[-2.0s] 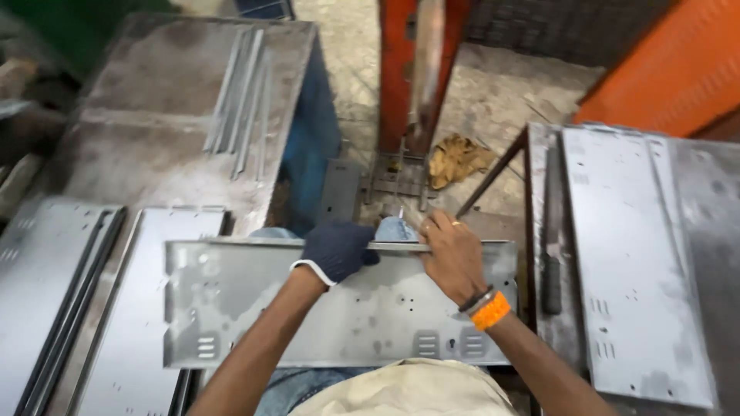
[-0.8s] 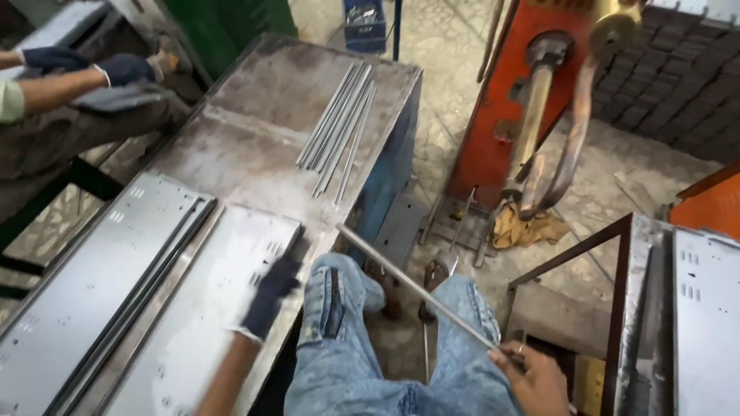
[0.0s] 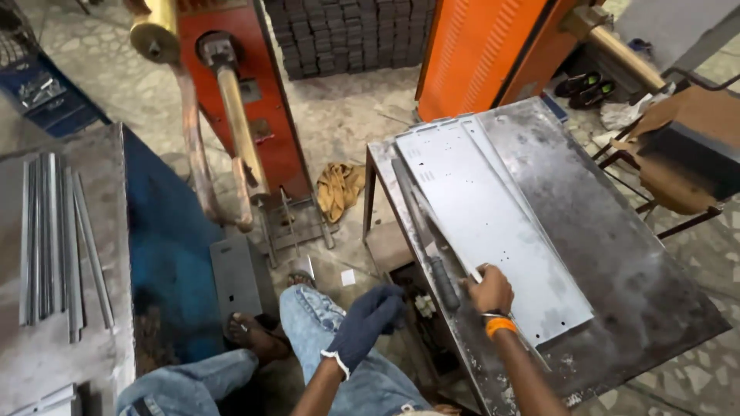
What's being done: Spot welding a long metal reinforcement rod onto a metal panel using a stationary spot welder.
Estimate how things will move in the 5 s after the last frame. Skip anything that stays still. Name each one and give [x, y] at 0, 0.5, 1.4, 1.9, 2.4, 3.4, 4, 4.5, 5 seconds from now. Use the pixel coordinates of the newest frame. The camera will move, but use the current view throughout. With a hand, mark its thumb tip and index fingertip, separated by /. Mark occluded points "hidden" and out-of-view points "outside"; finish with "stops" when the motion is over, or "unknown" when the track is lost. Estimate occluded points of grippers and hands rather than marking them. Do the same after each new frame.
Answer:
grey perforated metal panel: [491, 229] [469, 247] [274, 257] [229, 242] [237, 236] [293, 213] [280, 226] [274, 222] [258, 237]
long thin metal bar: [468, 268] [466, 240] [345, 202] [327, 203] [233, 156] [277, 155] [259, 159] [238, 153] [249, 152]
long metal reinforcement rod: hidden hidden hidden hidden hidden [39, 255] [22, 291] [29, 320] [243, 151]
left hand: [393, 301]/[402, 295] [452, 279]/[464, 286] [216, 321]/[212, 287] [184, 308]/[219, 291] [168, 340]/[186, 307] [56, 326]/[59, 331] [14, 384]/[30, 375] outside [31, 243]/[23, 224]
right hand: [463, 275]/[479, 270] [468, 282]/[475, 287] [354, 242]/[350, 228] [331, 207]/[335, 195] [240, 156]/[260, 152] [305, 165]/[332, 179] [275, 166]/[286, 158] [251, 147]/[259, 139] [244, 150]/[249, 144]

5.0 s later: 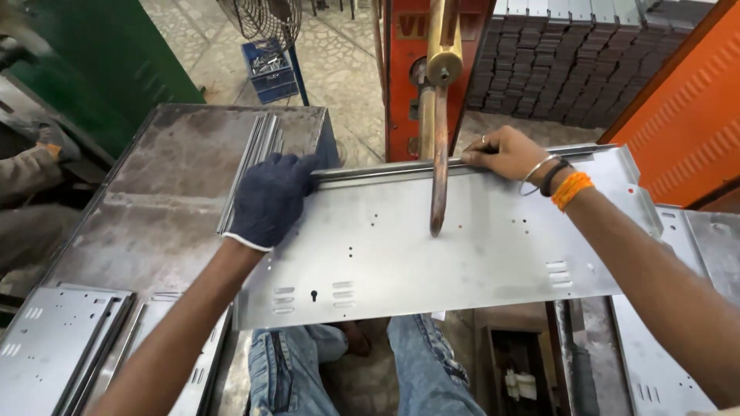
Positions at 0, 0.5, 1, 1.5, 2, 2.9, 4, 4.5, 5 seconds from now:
grey perforated metal panel: [439, 240] [436, 241] [433, 241] [432, 241] [428, 242] [474, 300] [588, 316] [577, 319] [426, 310]
long thin metal bar: [465, 165] [445, 170] [431, 167] [443, 170] [449, 170] [499, 221] [613, 230] [597, 236] [449, 220]
long metal reinforcement rod: [457, 162] [444, 166] [434, 164] [445, 166] [446, 164] [490, 214] [609, 225] [595, 231] [442, 214]
left hand: [313, 183]/[314, 168] [273, 168]/[287, 150] [269, 161]/[278, 134] [296, 176]/[301, 162] [298, 178]/[298, 171] [333, 226]/[331, 218] [406, 212]/[411, 190] [413, 190]/[414, 157] [285, 223]/[286, 222]
right hand: [466, 163]/[466, 158] [462, 171]/[464, 162] [454, 168]/[456, 160] [456, 169]/[463, 167] [484, 176]/[507, 186] [524, 218]/[533, 218] [637, 234]/[677, 238] [638, 242]/[678, 239] [520, 224]/[541, 219]

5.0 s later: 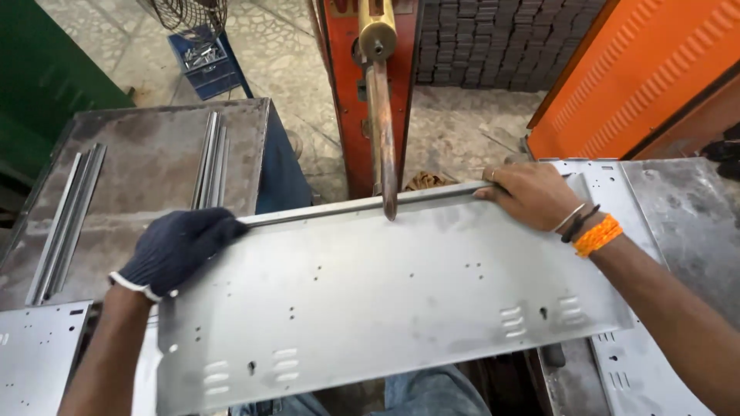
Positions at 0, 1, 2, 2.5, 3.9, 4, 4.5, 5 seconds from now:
grey perforated metal panel: [393, 295] [348, 296] [289, 314] [254, 317] outside outside outside outside
long thin metal bar: [405, 201] [364, 208] [314, 224] [280, 228] [378, 341] [373, 344] [470, 289] [386, 344]
long metal reinforcement rod: [399, 196] [342, 206] [274, 226] [239, 234] [348, 346] [343, 346] outside hidden
left hand: [233, 228]/[235, 227] [369, 213]/[369, 206] [310, 231]/[302, 229] [272, 234]/[265, 232] [375, 368]/[361, 341] [374, 368]/[362, 343] [155, 391]/[150, 386] [118, 401]/[129, 384]
right hand: [474, 196]/[493, 188] [431, 206]/[456, 209] [437, 205]/[435, 198] [415, 201]/[426, 200] [438, 339]/[437, 311] [413, 346]/[421, 318] [527, 324]/[543, 315] [435, 365]/[450, 358]

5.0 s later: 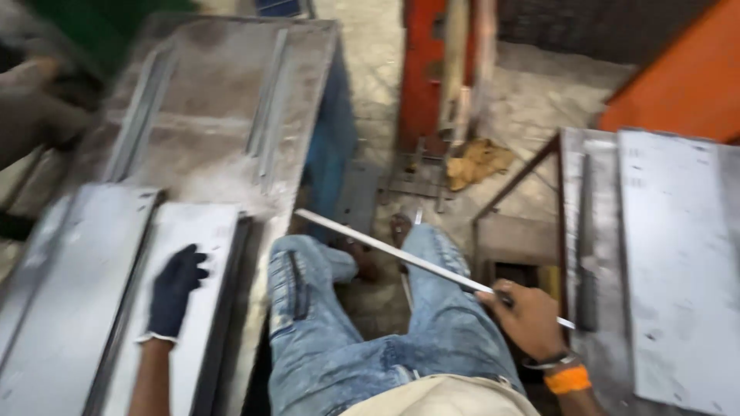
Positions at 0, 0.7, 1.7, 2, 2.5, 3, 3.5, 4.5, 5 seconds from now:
grey perforated metal panel: [173, 312] hidden hidden [189, 241] stops
grey perforated metal panel: [682, 266] [682, 266] [626, 321] [610, 275] [459, 182] [452, 159] [459, 164] [469, 163] [473, 174]
long thin metal bar: [434, 268] [667, 334] [739, 381] outside [629, 192] [620, 146] [467, 75] [479, 66] [481, 61]
long metal reinforcement rod: hidden hidden hidden hidden hidden hidden hidden [274, 101] [252, 138]
left hand: [190, 260]/[199, 250] [550, 293]/[553, 288] [653, 336]/[647, 321] [616, 271]/[613, 260] [464, 226]/[457, 203] [367, 185]/[400, 175] [401, 204]/[408, 212] [271, 171]/[265, 176] [237, 196]/[244, 192]
right hand: [480, 296]/[495, 295] [645, 308]/[668, 313] [711, 392]/[701, 396] outside/[733, 375] [649, 235]/[646, 230] [609, 150]/[630, 140] [469, 79]/[506, 51] [505, 80]/[510, 80] [493, 65]/[497, 62]

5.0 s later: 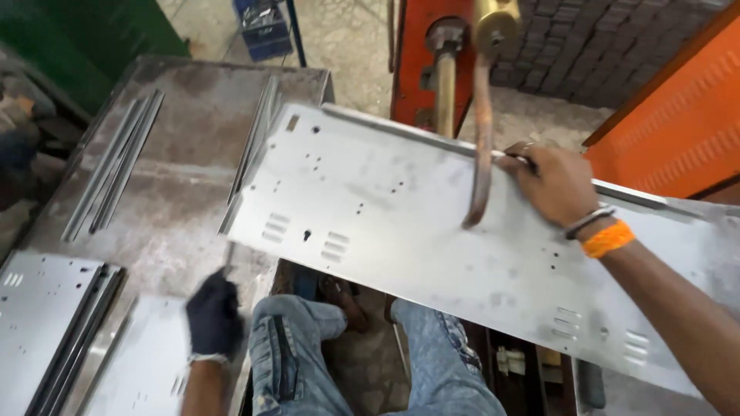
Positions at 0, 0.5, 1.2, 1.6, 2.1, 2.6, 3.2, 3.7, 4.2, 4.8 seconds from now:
grey perforated metal panel: [474, 243] [467, 249] [477, 259] [483, 258] [479, 257] [480, 250] [499, 313] [556, 327] [626, 336] [663, 344]
long thin metal bar: [491, 154] [478, 162] [486, 170] [486, 169] [492, 171] [502, 169] [530, 221] [578, 233] [661, 242] [703, 251]
long metal reinforcement rod: [239, 214] [298, 229] [477, 162] [482, 161] [484, 164] [491, 161] [515, 210] [564, 221] [645, 230] [678, 237]
left hand: [221, 281]/[230, 274] [89, 272]/[90, 257] [298, 156]/[295, 153] [275, 172]/[301, 150] [322, 171]/[311, 154] [330, 159]/[327, 154] [349, 215]/[348, 199] [404, 221]/[401, 214] [472, 225]/[474, 174] [492, 205]/[493, 149]
right hand: [506, 161]/[508, 154] [508, 162]/[503, 156] [506, 176]/[503, 165] [505, 170]/[511, 156] [509, 173]/[514, 163] [532, 171]/[548, 172] [557, 226]/[573, 228] [603, 237]/[631, 250] [671, 242]/[708, 253] [697, 245]/[739, 251]

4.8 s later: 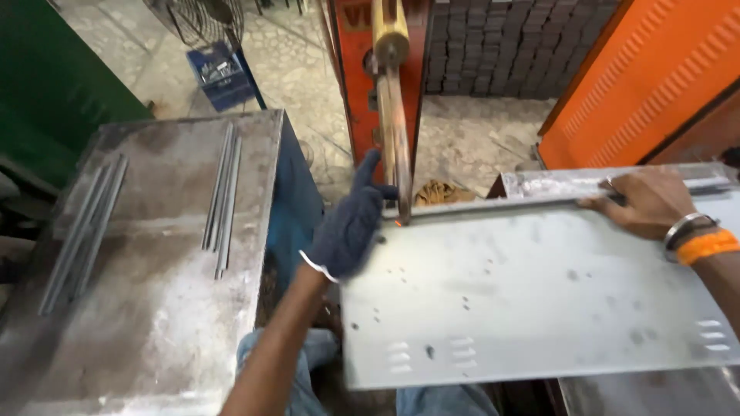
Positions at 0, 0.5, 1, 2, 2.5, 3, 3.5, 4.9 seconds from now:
grey perforated metal panel: [549, 289] [378, 307] [353, 304] [288, 325] [242, 335] [265, 331] outside outside
long thin metal bar: [561, 203] [396, 222] [374, 219] [317, 237] [266, 243] [270, 245] [349, 330] [498, 320]
long metal reinforcement rod: [555, 198] [378, 219] [341, 224] [283, 238] [231, 249] [246, 250] [319, 339] [175, 409]
left hand: [371, 195]/[365, 150] [229, 249]/[236, 230] [371, 225]/[361, 224] [317, 243]/[312, 237] [266, 249]/[256, 247] [272, 253]/[264, 249] [345, 341]/[337, 329] [184, 401]/[177, 399]
right hand: [579, 202]/[616, 201] [467, 215]/[483, 215] [441, 218]/[456, 214] [437, 221]/[426, 212] [418, 219]/[424, 214] [426, 212]/[421, 209] [443, 329]/[439, 298] [556, 377]/[564, 383]

